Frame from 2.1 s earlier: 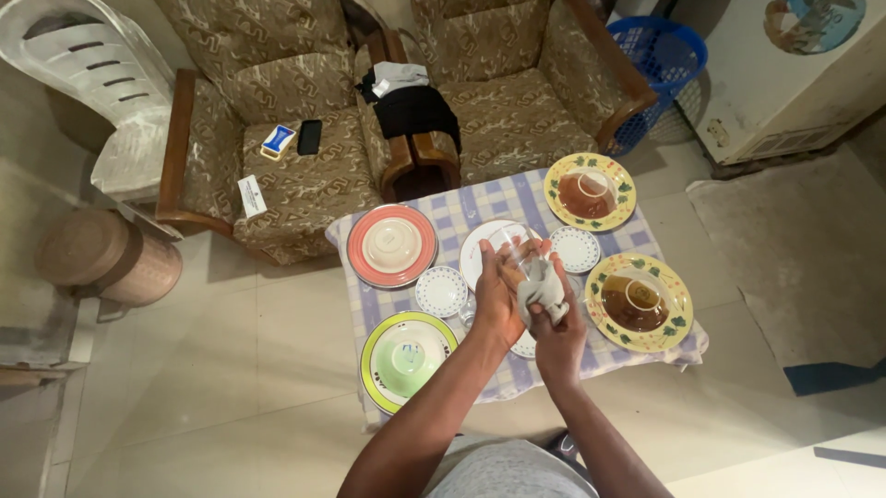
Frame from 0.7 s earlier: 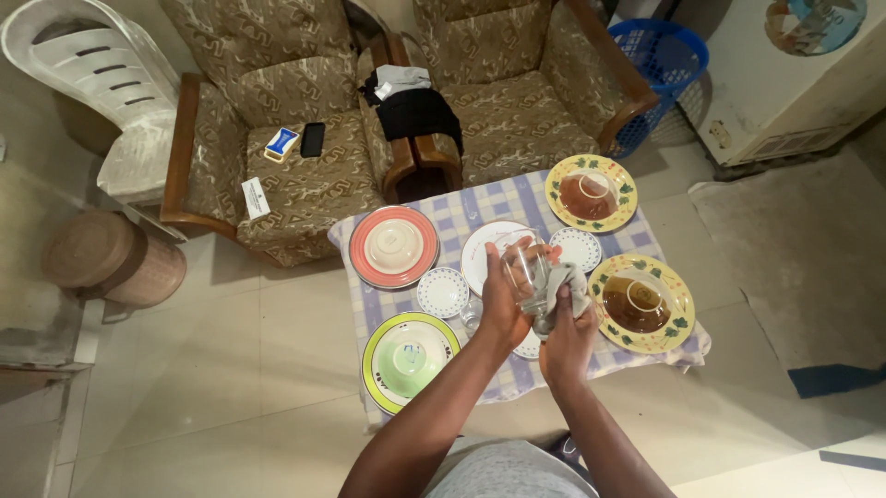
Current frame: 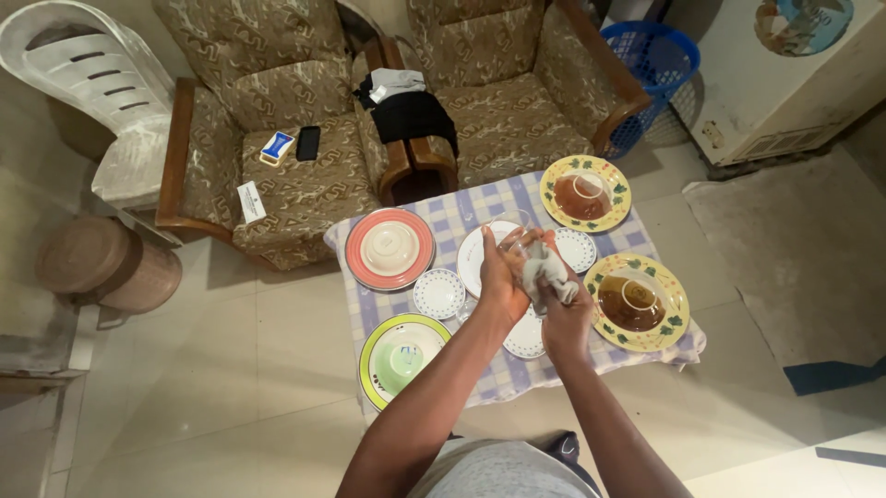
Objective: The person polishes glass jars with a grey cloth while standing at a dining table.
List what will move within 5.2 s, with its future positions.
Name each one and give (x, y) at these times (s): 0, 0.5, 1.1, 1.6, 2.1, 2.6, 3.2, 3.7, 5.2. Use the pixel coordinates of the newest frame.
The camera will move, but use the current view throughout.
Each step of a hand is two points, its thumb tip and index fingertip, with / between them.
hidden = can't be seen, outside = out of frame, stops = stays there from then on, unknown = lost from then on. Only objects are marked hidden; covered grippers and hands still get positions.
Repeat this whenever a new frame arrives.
grey cloth: (545, 273) (534, 291) (542, 277) (532, 278) (528, 268) (538, 291) (547, 290) (541, 278) (533, 292)
left hand: (482, 230)/(523, 228) (479, 234)/(524, 227) (492, 243)/(517, 235) (502, 248)/(523, 245) (505, 246)/(531, 245) (483, 232)/(525, 234) (476, 238)/(529, 233) (495, 251)/(521, 242) (484, 238)/(517, 234)
right hand: (538, 281)/(549, 255) (528, 302)/(540, 263) (518, 290)/(558, 246) (526, 290)/(555, 240) (524, 279)/(551, 237) (537, 308)/(547, 262) (541, 293)/(546, 278) (521, 287)/(553, 245) (526, 297)/(534, 280)

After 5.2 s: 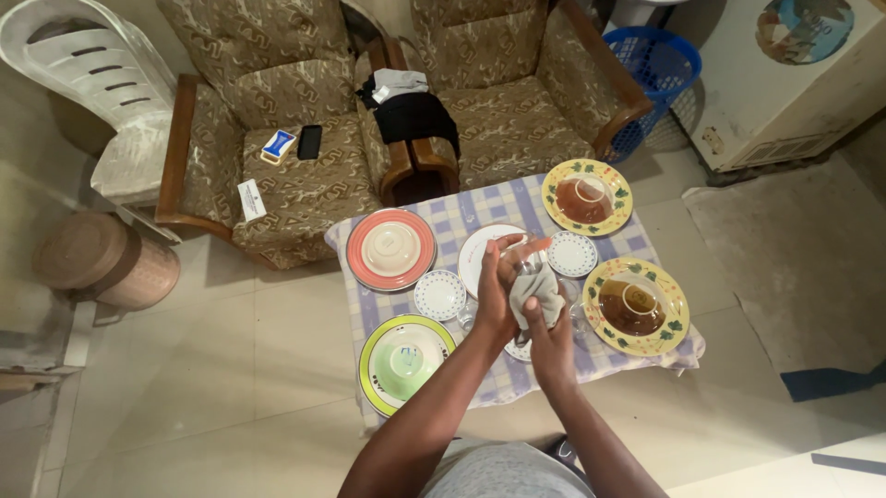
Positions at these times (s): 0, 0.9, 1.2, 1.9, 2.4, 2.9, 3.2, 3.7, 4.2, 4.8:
grey cloth: (536, 295) (549, 299) (566, 281) (541, 271) (526, 294) (546, 282) (557, 282) (566, 303) (564, 315) (550, 314)
clear glass jar: (529, 261) (532, 273) (530, 275) (523, 283) (523, 262) (526, 274) (528, 286) (535, 302) (538, 307) (535, 316)
left hand: (488, 241)/(521, 237) (505, 252)/(526, 249) (503, 254)/(527, 249) (512, 253)/(527, 244) (484, 234)/(513, 225) (495, 249)/(529, 243) (507, 251)/(518, 246) (536, 273)/(523, 264) (537, 296)/(536, 287) (527, 326)/(540, 299)
right hand: (529, 300)/(537, 283) (541, 305)/(573, 269) (565, 283)/(561, 266) (530, 273)/(553, 235) (513, 309)/(555, 265) (531, 289)/(545, 267) (547, 295)/(554, 271) (551, 309)/(555, 290) (548, 321)/(562, 306) (541, 327)/(559, 301)

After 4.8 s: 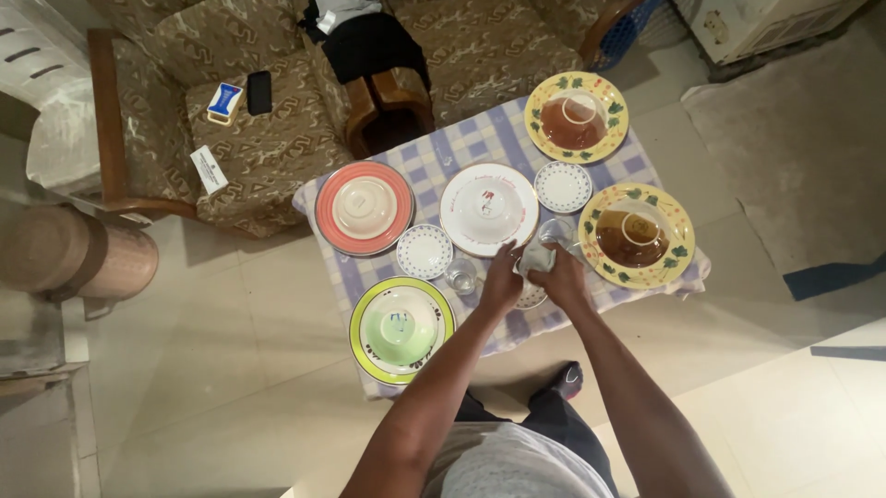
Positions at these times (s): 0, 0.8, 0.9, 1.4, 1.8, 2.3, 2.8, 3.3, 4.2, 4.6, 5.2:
grey cloth: (536, 259) (551, 263) (552, 264) (551, 280) (550, 280) (549, 280) (544, 284) (548, 282) (558, 278) (551, 269) (495, 267)
left hand: (513, 275)/(524, 244) (530, 289)/(520, 252) (530, 288)/(526, 257) (529, 292)/(518, 259) (529, 295)/(520, 256) (535, 289)/(521, 248) (523, 291)/(514, 255) (513, 291)/(513, 251) (505, 273)/(499, 251) (494, 275)/(492, 255) (445, 271)/(443, 254)
right hand: (527, 274)/(545, 244) (538, 263)/(543, 260) (544, 266)/(546, 261) (538, 287)/(547, 270) (530, 285)/(548, 265) (530, 289)/(545, 266) (528, 289)/(540, 269) (532, 288)/(543, 271) (542, 282)/(552, 266) (536, 277)/(544, 259) (479, 271)/(485, 255)

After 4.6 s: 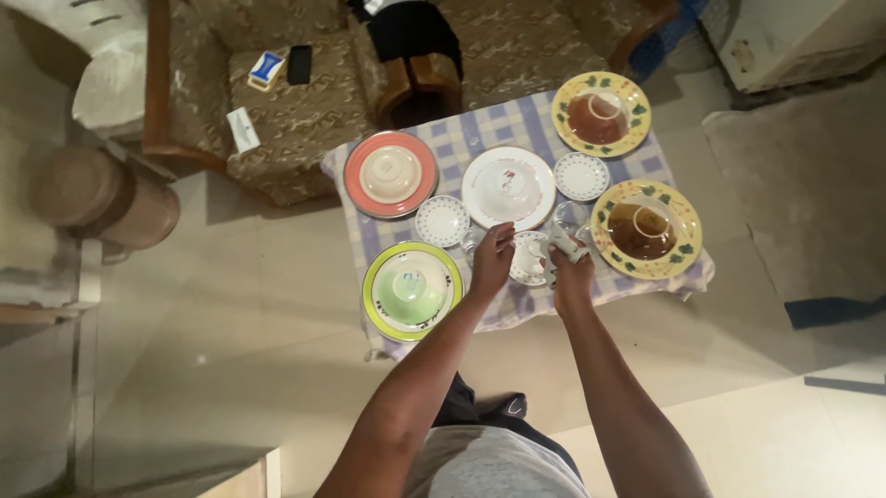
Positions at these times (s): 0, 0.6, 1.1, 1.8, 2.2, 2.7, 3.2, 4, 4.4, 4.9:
grey cloth: (566, 243) (513, 235) (498, 247) (491, 245) (487, 238) (504, 207) (525, 202) (524, 229) (492, 235) (474, 214)
clear glass jar: (472, 242) (472, 242) (474, 242) (479, 248) (474, 240) (470, 202) (495, 209) (516, 209) (503, 207) (496, 203)
left hand: (511, 243)/(511, 224) (464, 236)/(464, 220) (471, 255)/(464, 210) (474, 261)/(475, 218) (473, 256)/(475, 217) (472, 201)/(472, 171) (478, 178)/(489, 172) (502, 201)/(516, 196) (483, 199)/(503, 198) (453, 193)/(480, 192)
right hand: (551, 249)/(560, 234) (497, 237)/(504, 223) (487, 251)/(500, 239) (485, 245)/(496, 238) (482, 241)/(493, 233) (487, 213)/(499, 210) (502, 210)/(513, 198) (529, 234)/(546, 199) (491, 246)/(510, 204) (471, 220)/(503, 182)

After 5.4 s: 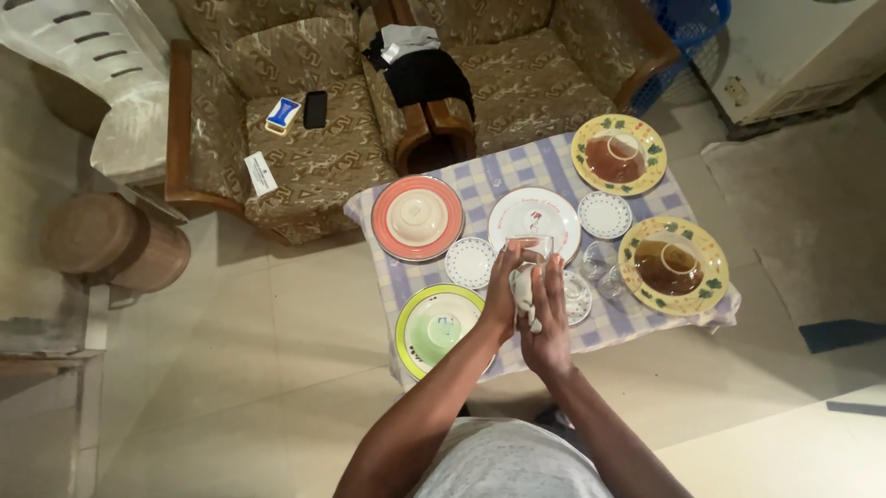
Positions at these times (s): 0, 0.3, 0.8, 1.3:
grey cloth: (525, 293) (575, 253) (556, 280) (571, 262)
clear glass jar: (536, 253) (550, 247) (562, 237) (551, 260)
left hand: (513, 244)/(534, 244) (538, 242)/(558, 242) (540, 226)/(556, 223) (533, 239)/(561, 239)
right hand: (523, 307)/(538, 267) (575, 254)/(588, 222) (555, 293)/(570, 254) (574, 261)/(575, 238)

